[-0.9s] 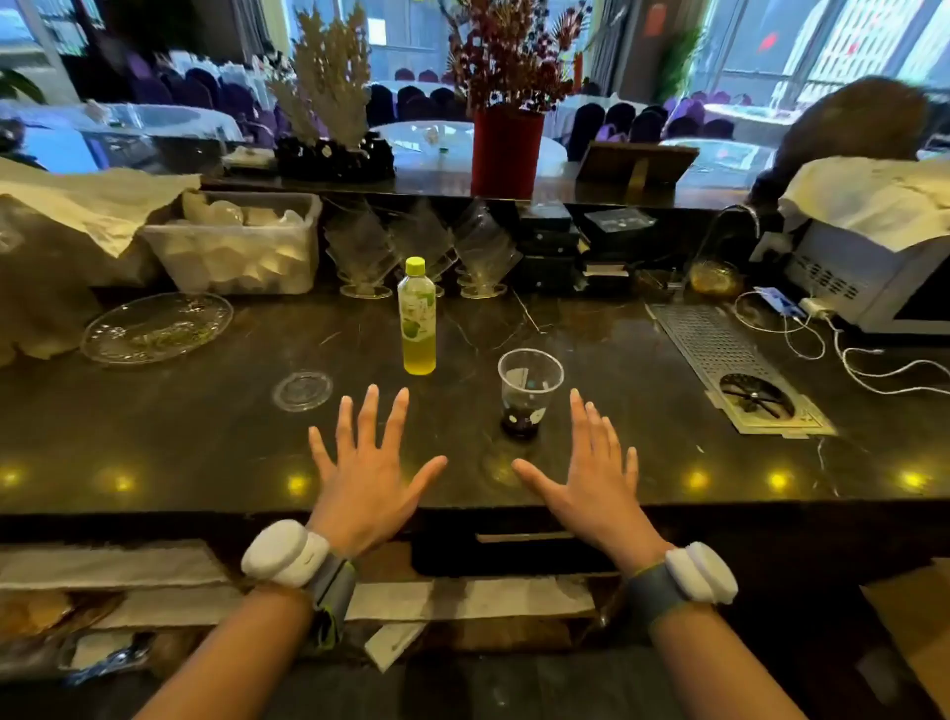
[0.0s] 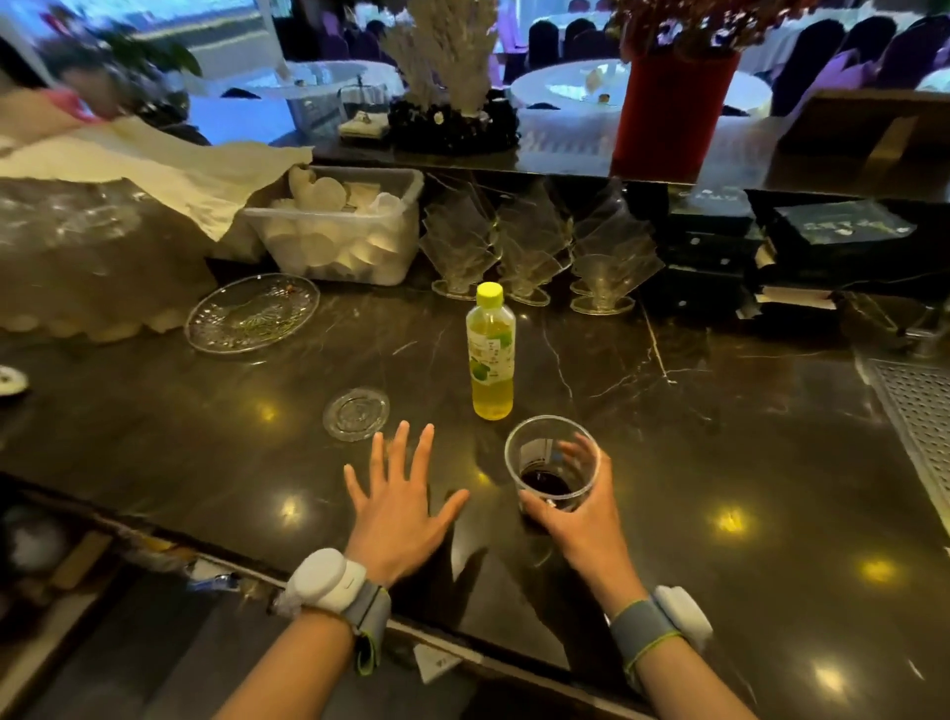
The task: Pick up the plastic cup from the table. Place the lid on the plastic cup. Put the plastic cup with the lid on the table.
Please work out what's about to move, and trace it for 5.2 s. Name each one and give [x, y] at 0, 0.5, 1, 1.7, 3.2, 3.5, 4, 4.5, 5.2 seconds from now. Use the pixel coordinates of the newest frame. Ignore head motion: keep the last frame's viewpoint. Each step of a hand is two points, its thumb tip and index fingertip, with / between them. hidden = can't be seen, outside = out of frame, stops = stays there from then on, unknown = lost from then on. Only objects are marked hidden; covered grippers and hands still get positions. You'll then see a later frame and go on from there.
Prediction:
clear plastic cup with dark drink: [551, 465] [419, 423] [384, 397] [377, 388] [381, 394] [382, 394] [367, 406] [365, 407] [382, 401]
clear round plastic lid: [356, 414] [356, 414] [353, 406] [366, 350] [396, 393] [399, 395] [385, 409] [381, 412] [399, 407]
left hand: [465, 485]/[426, 420] [363, 437]/[340, 395] [329, 444]/[337, 422] [330, 353]/[329, 349] [363, 389]/[359, 375] [361, 389]/[360, 379] [373, 363]/[386, 361] [361, 361]/[373, 374] [404, 448]/[388, 384]
right hand: [517, 498]/[568, 433] [395, 459]/[438, 395] [359, 427]/[414, 375] [357, 418]/[407, 364] [422, 358]/[408, 373] [409, 353]/[401, 359] [401, 361]/[384, 371] [392, 372]/[381, 356] [453, 396]/[436, 390]

